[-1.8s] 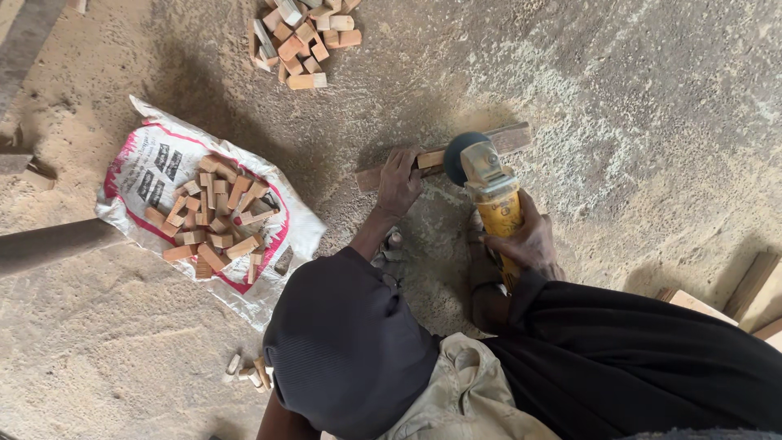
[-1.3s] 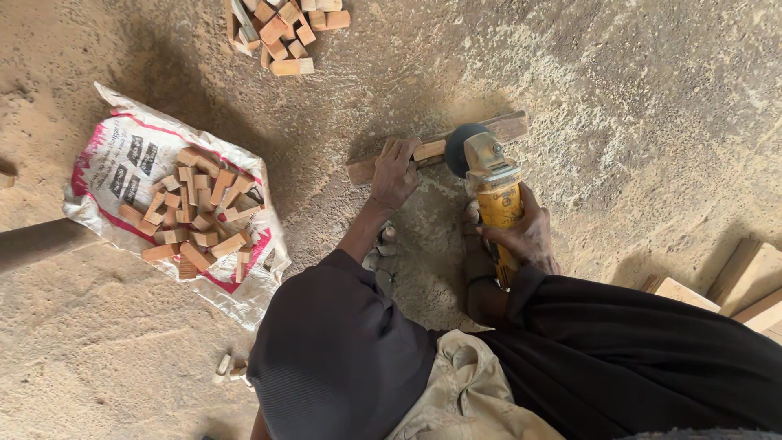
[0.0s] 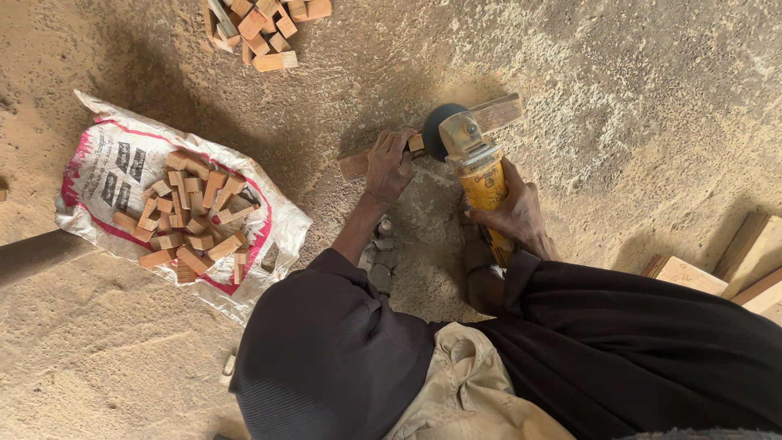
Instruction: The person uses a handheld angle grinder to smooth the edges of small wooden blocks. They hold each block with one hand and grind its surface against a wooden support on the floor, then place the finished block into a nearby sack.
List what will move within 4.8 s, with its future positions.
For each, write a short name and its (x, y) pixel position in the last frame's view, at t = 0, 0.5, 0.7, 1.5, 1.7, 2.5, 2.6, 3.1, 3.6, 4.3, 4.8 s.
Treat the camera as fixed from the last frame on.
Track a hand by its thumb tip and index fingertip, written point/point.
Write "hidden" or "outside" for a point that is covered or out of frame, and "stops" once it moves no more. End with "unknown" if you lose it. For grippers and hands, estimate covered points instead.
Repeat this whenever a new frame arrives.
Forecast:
yellow angle grinder: (478, 171) (485, 175) (494, 173) (479, 172) (485, 170) (475, 166) (477, 166) (480, 160) (483, 170) (492, 172) (484, 174)
right hand: (472, 215)/(496, 157) (479, 216)/(505, 161) (483, 216)/(510, 164) (473, 216)/(498, 159) (477, 213)/(502, 160) (468, 210)/(493, 154) (470, 209)/(495, 153) (473, 206)/(499, 152) (476, 213)/(500, 163) stops

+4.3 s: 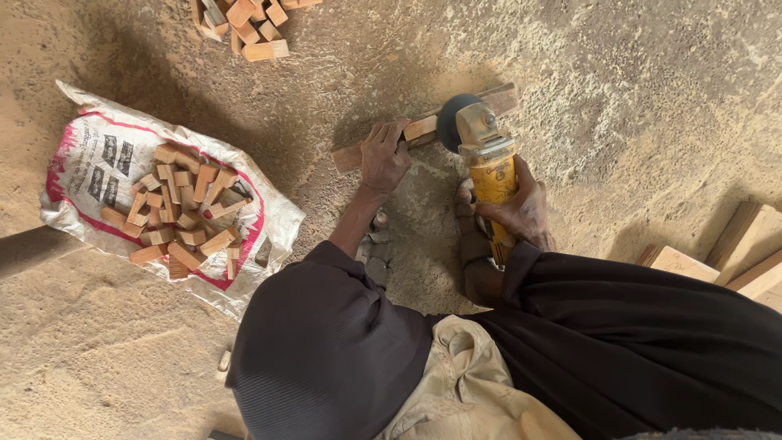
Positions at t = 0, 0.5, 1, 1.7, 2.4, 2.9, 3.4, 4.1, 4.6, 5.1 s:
yellow angle grinder: (487, 163) (479, 165) (478, 166) (484, 164) (474, 162) (469, 157) (482, 162) (473, 163) (477, 156) (487, 161)
right hand: (477, 206)/(502, 155) (472, 209)/(499, 155) (471, 212)/(497, 157) (472, 207)/(498, 154) (466, 207)/(490, 149) (462, 202)/(486, 145) (472, 207)/(500, 154) (465, 209)/(491, 151) (469, 201)/(497, 149) (476, 205)/(503, 154)

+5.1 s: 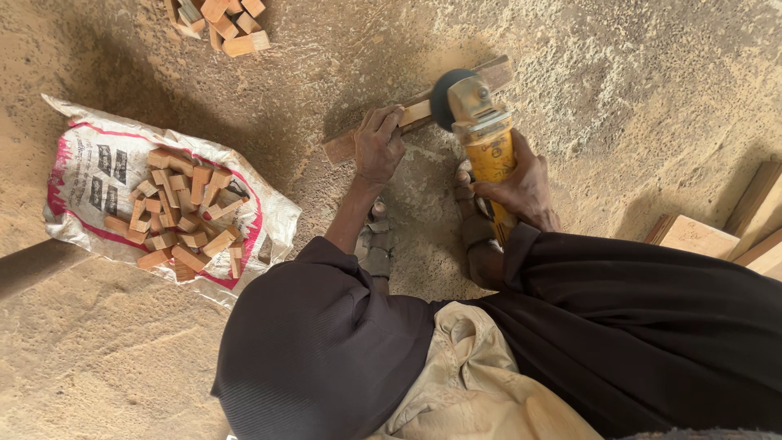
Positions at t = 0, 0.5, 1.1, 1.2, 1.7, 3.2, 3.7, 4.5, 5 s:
yellow angle grinder: (485, 138) (485, 142) (495, 142) (496, 143) (478, 148) (472, 146) (477, 148) (501, 145) (500, 144)
right hand: (476, 185)/(501, 130) (476, 190)/(501, 133) (482, 192)/(510, 135) (481, 191)/(509, 135) (473, 196)/(487, 140) (469, 196)/(485, 135) (473, 197)/(491, 137) (488, 195)/(514, 139) (486, 194)/(510, 140)

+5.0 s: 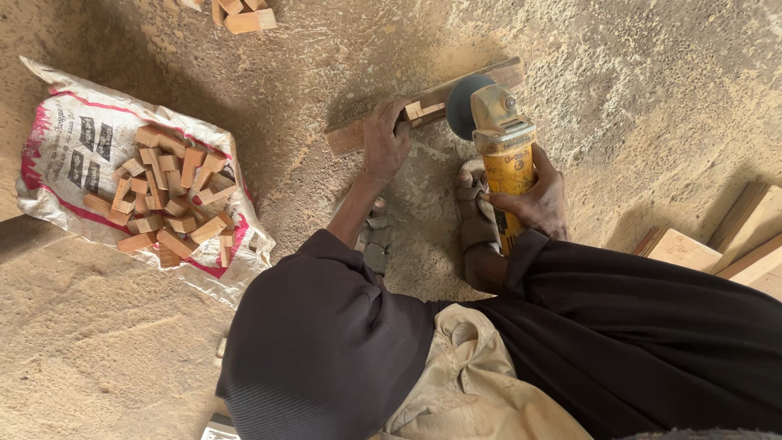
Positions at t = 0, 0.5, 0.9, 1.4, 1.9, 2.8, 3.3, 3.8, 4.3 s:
yellow angle grinder: (505, 148) (509, 148) (495, 149) (493, 149) (488, 149) (483, 146) (478, 147) (497, 148) (504, 149)
right hand: (487, 198)/(514, 145) (489, 197)/(511, 148) (483, 201)/(504, 146) (481, 199)/(501, 144) (477, 199)/(501, 139) (474, 199)/(494, 141) (471, 199)/(494, 138) (483, 199)/(508, 143) (491, 199)/(511, 147)

